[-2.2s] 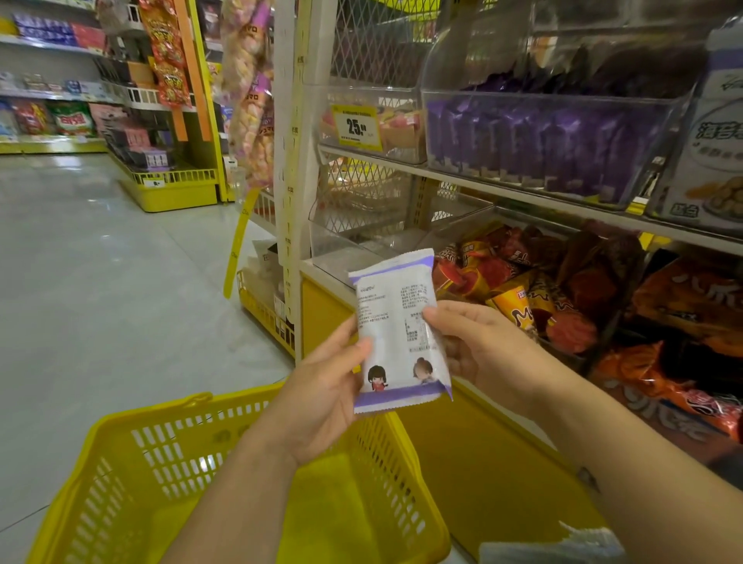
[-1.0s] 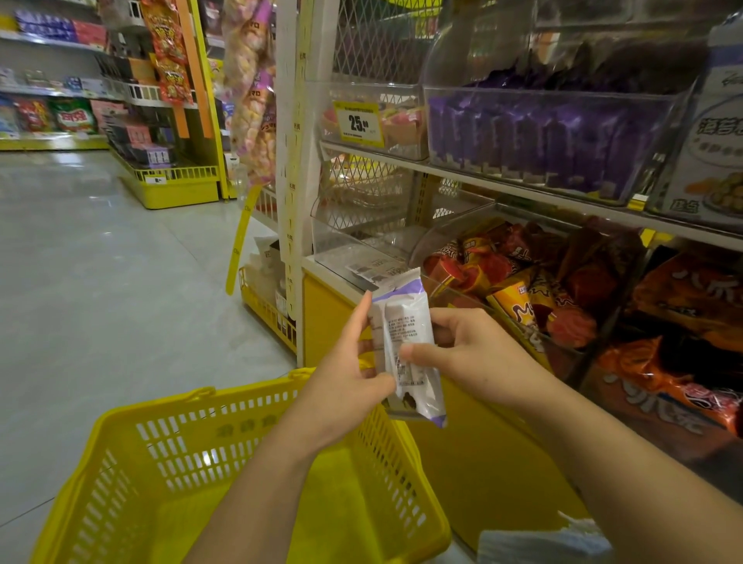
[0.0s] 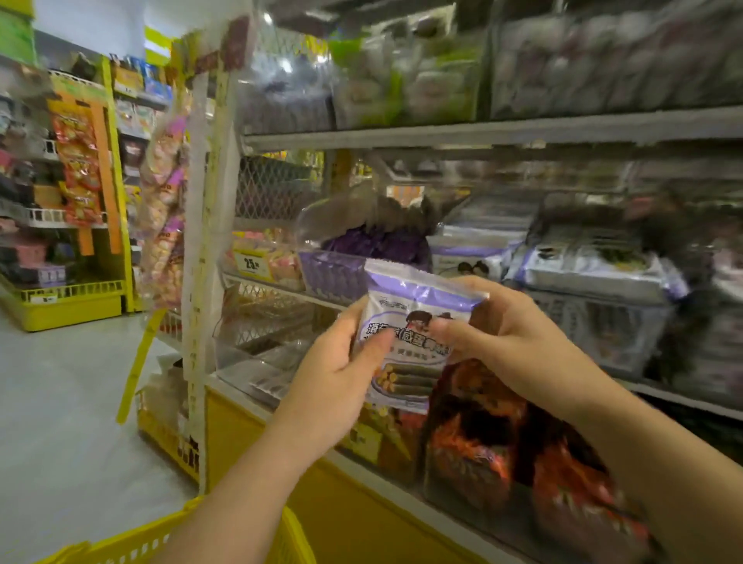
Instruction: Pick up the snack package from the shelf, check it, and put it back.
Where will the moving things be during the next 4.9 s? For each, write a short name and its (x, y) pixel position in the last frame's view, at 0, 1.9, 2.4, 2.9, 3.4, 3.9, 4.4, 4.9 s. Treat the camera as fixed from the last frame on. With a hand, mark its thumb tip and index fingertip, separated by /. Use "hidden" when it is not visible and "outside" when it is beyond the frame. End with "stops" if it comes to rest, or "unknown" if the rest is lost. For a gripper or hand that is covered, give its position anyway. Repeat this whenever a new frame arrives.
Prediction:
white and purple seaweed roll packet: (412, 337) (592, 193) (569, 216) (563, 213) (572, 198) hidden hidden hidden
white and purple seaweed roll packet: hidden hidden hidden hidden hidden (576, 188) (495, 174) (281, 386)
left hand: (391, 332)/(402, 299) (569, 236)/(567, 231) (561, 227)/(554, 236) (529, 212)/(541, 214) (527, 219)/(541, 218) (526, 201)/(541, 195) (488, 121)/(485, 125) (268, 347)/(281, 332)
right hand: (425, 315)/(411, 289) (625, 179)/(609, 163) (591, 199)/(573, 196) (571, 217)/(566, 218) (575, 239)/(568, 230) (592, 183)/(590, 162) (505, 169)/(504, 156) (294, 336)/(267, 346)

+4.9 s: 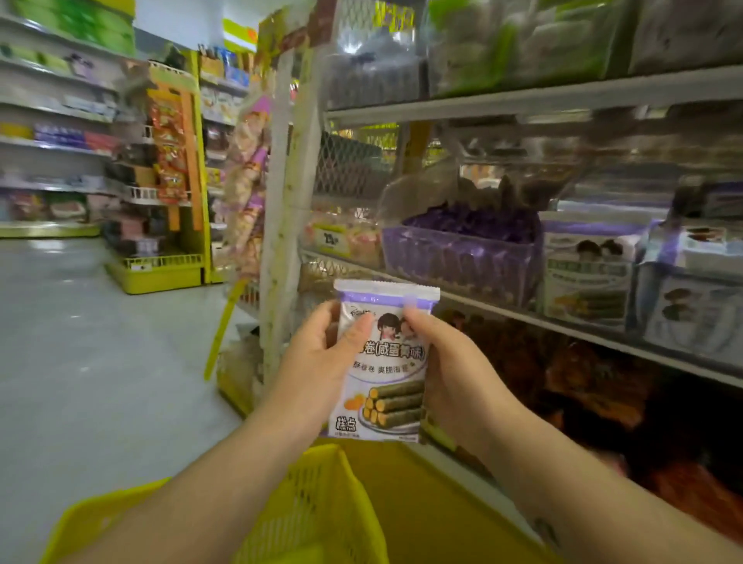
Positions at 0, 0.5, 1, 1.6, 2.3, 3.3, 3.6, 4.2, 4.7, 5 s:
white and purple seaweed roll packet: (382, 361) (361, 415) (372, 423) (381, 392) (355, 399) (370, 406) (371, 405) (398, 370) (370, 393) (365, 406)
left hand: (374, 319)/(384, 305) (341, 367)/(355, 370) (342, 355)/(362, 368) (359, 396)/(377, 393) (361, 386)/(372, 370) (352, 400)/(345, 343) (349, 440)/(348, 356) (404, 423)/(343, 344) (362, 381)/(371, 362) (356, 395)/(339, 335)
right hand: (398, 310)/(365, 318) (370, 365)/(343, 376) (399, 361)/(368, 374) (387, 395)/(370, 402) (373, 403)/(369, 367) (380, 414)/(377, 355) (386, 408)/(371, 366) (407, 374)/(416, 335) (366, 412)/(383, 335) (356, 429)/(370, 343)

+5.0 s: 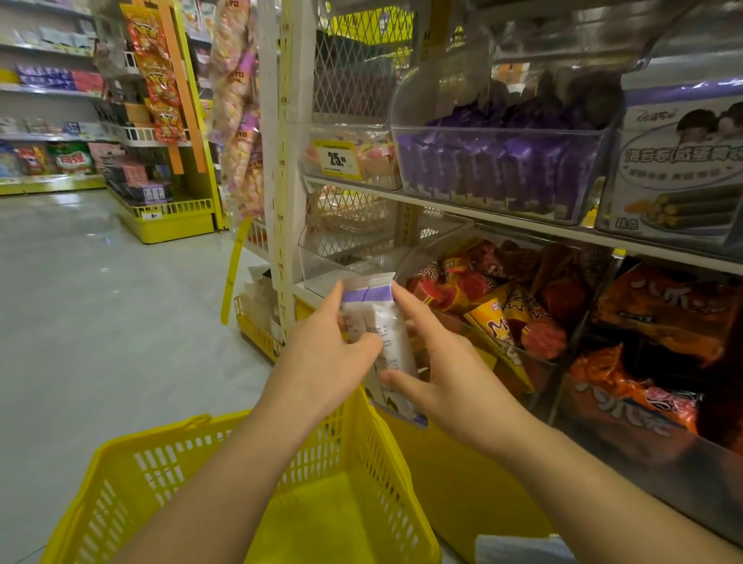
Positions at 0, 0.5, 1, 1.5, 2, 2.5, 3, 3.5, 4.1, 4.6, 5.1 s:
white and purple seaweed roll packet: (383, 347) (393, 348) (413, 341) (534, 287) outside outside outside outside outside outside outside
left hand: (372, 334)/(350, 268) (372, 348)/(355, 284) (409, 359)/(381, 291) (533, 262)/(557, 240) unknown
right hand: (374, 372)/(386, 272) (385, 361)/(391, 271) (408, 347)/(422, 270) (593, 273)/(613, 193) unknown

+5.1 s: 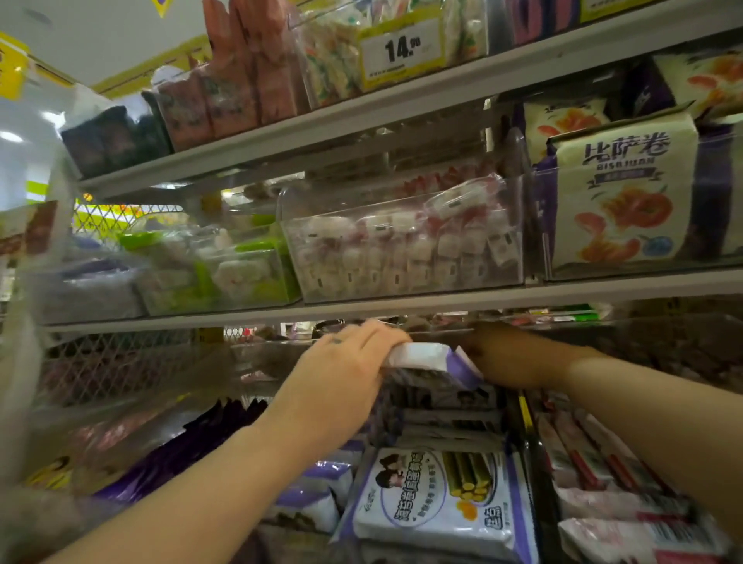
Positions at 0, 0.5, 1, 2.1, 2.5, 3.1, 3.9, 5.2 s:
white and purple seaweed roll packet: (427, 364) (196, 486) outside outside outside outside outside outside
left hand: (384, 364)/(414, 334) (167, 471)/(200, 430) outside outside outside outside outside outside
right hand: (452, 350)/(451, 374) (250, 479)/(247, 444) outside outside outside outside outside outside

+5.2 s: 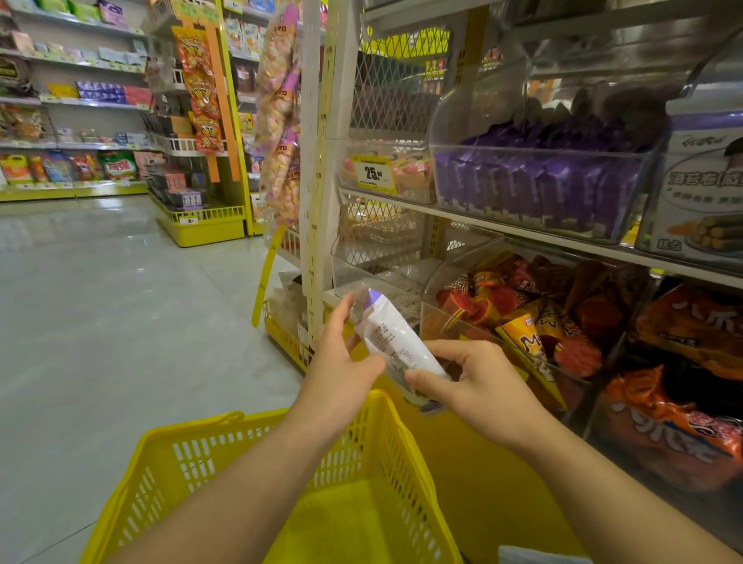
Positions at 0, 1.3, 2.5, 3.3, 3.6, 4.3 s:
white and purple seaweed roll packet: (397, 347) (444, 324) hidden outside outside outside
left hand: (385, 356)/(362, 288) (442, 331)/(453, 305) outside outside outside outside
right hand: (407, 375)/(392, 357) (475, 320)/(490, 275) unknown

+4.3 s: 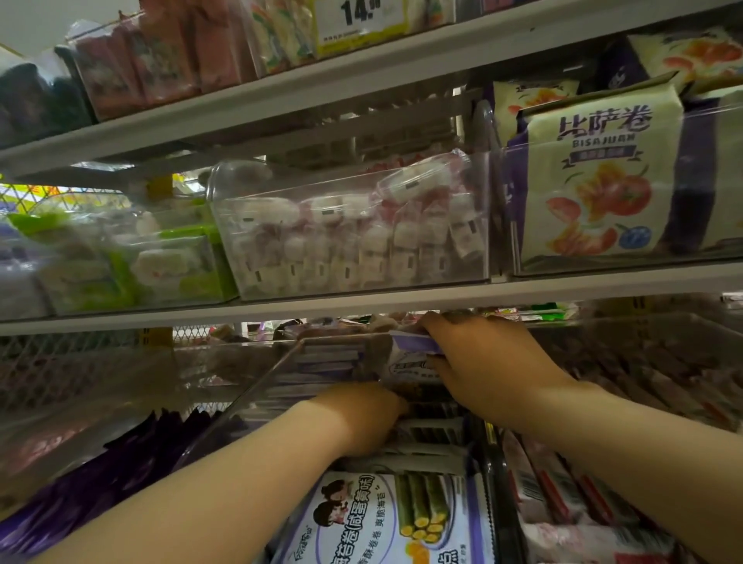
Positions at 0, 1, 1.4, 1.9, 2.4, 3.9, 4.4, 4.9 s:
white and purple seaweed roll packet: (416, 366) (423, 346) (413, 381) (411, 406) (413, 426) hidden hidden hidden
white and purple seaweed roll packet: hidden (386, 381) (313, 383) (289, 370) (193, 411) outside outside outside
left hand: (391, 421)/(407, 414) (326, 386)/(356, 351) (252, 389)/(285, 342) (231, 399)/(257, 334) (102, 444)/(145, 365) outside outside outside
right hand: (423, 347)/(411, 321) (421, 345)/(422, 322) (409, 360)/(397, 329) (406, 394)/(377, 346) (417, 397)/(396, 386) outside outside outside

